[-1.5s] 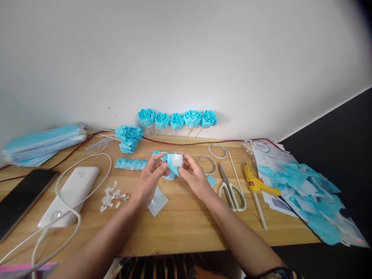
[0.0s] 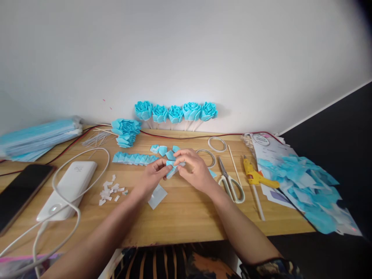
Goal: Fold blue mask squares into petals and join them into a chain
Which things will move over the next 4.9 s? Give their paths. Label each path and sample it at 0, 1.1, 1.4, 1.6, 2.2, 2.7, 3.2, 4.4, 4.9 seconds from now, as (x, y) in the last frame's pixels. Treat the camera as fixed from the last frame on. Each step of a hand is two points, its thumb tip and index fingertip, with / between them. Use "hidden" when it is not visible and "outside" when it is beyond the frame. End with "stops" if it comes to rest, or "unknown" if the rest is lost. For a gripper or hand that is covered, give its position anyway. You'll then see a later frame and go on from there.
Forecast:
blue mask square petal: (171, 164) (173, 163) (173, 163) (175, 165) (175, 163) (170, 160) (170, 161) (168, 159) (165, 158)
left hand: (174, 165)/(171, 170) (173, 165)/(171, 169) (173, 165)/(171, 168) (174, 165)/(172, 168) (175, 166)/(173, 168) (170, 162)/(167, 166) (172, 163)/(168, 167) (168, 159)/(166, 161) (166, 158)/(164, 159)
right hand: (179, 166)/(175, 167) (177, 165)/(173, 154) (176, 167)/(171, 155) (175, 169)/(171, 156) (176, 169)/(171, 155) (174, 163)/(172, 156) (176, 162)/(176, 162) (181, 161)/(176, 154) (170, 167)/(164, 170)

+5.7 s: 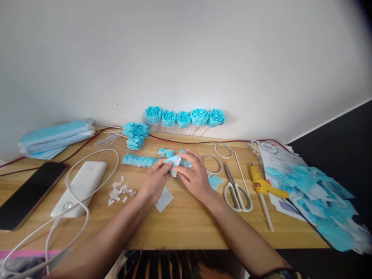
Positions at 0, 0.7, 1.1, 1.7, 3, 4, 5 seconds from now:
left hand: (174, 162)/(172, 163) (175, 162)/(174, 163) (177, 163)/(175, 163) (177, 164)/(176, 166) (179, 165)/(176, 171) (176, 163)/(173, 169) (179, 166)/(176, 171)
right hand: (180, 169)/(173, 170) (178, 169)/(179, 170) (180, 167)/(182, 158) (180, 168)/(179, 168) (186, 165)/(183, 166) (183, 167)/(181, 155) (185, 166)/(183, 167)

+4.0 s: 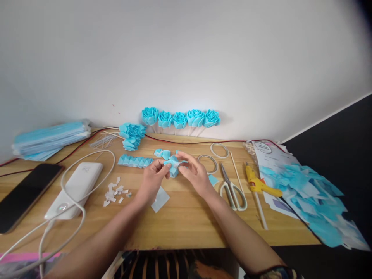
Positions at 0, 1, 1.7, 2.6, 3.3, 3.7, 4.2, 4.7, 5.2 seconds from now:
right hand: (178, 167)/(177, 155) (181, 166)/(179, 167) (178, 167)/(175, 167) (177, 168)/(180, 161) (177, 169)/(176, 159) stops

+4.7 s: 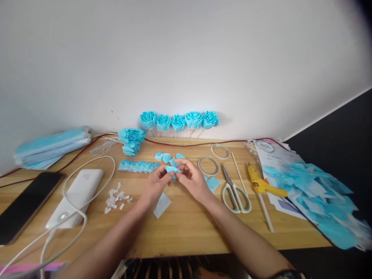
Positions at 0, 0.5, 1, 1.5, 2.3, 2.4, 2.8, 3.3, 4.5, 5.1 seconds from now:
right hand: (176, 173)/(174, 162) (178, 171)/(175, 162) (177, 172)/(179, 173) (177, 173)/(177, 175) (178, 173)/(178, 162) (178, 173)/(177, 163) (177, 173)/(175, 162) (179, 170)/(177, 159) (174, 174)/(173, 162) (231, 150)/(228, 139)

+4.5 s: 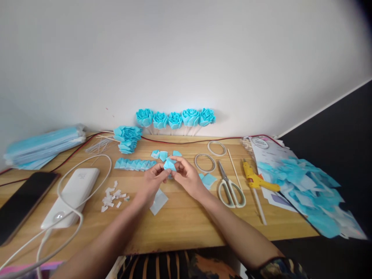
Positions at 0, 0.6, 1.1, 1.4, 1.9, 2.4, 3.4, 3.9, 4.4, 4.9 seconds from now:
blue mask square petal: (170, 165) (165, 163) (171, 167) (169, 168) (168, 169) (170, 176) (167, 169) (171, 170) (164, 165) (167, 169)
thin white tape roll: (205, 163) (205, 163) (206, 163) (201, 157) (193, 178) (190, 177) (186, 174) (183, 170) (178, 172) (176, 172)
left hand: (171, 169)/(168, 173) (167, 168)/(163, 174) (173, 172)/(170, 176) (171, 172)/(168, 177) (172, 173)/(172, 176) (173, 180)/(173, 181) (170, 172)/(170, 173) (173, 173)/(170, 174) (168, 168)/(164, 170) (169, 172)/(165, 172)
right hand: (170, 172)/(169, 159) (226, 147)/(223, 136) (212, 170)/(210, 171) (211, 161)/(207, 162) (202, 177)/(196, 174) (199, 177)/(191, 176) (190, 180)/(186, 178) (185, 178)/(186, 178) (185, 181)/(178, 180) (180, 183)/(180, 182)

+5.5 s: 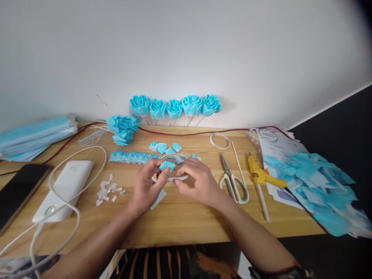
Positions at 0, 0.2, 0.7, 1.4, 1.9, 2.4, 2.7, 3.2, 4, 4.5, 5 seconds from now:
blue mask square petal: (167, 166) (162, 161) (165, 164) (167, 168) (165, 166) (156, 160) (150, 155) (146, 151) (142, 147) stops
thin white tape roll: (173, 167) (172, 170) (172, 168) (172, 166) (172, 166) (164, 160) (160, 163) (162, 159) (158, 156) stops
white-handled scissors: (231, 180) (231, 180) (231, 180) (231, 180) (231, 180) (231, 180) (231, 180) (232, 180) (189, 217) (189, 208) hidden
left hand: (167, 169)/(165, 168) (165, 165)/(161, 164) (166, 167)/(163, 167) (166, 170)/(166, 169) (165, 168)/(164, 168) (157, 162)/(155, 160) (151, 158)/(148, 157) (149, 155)/(144, 154) (148, 149)/(144, 155) stops
right hand: (177, 179)/(178, 182) (178, 181)/(174, 181) (177, 180)/(177, 181) (186, 179)/(177, 178) (182, 178)/(175, 178) (188, 173)/(179, 165) (182, 192)/(170, 185) (232, 186)/(237, 180) (205, 240)/(175, 195) (202, 210)/(174, 196) unknown

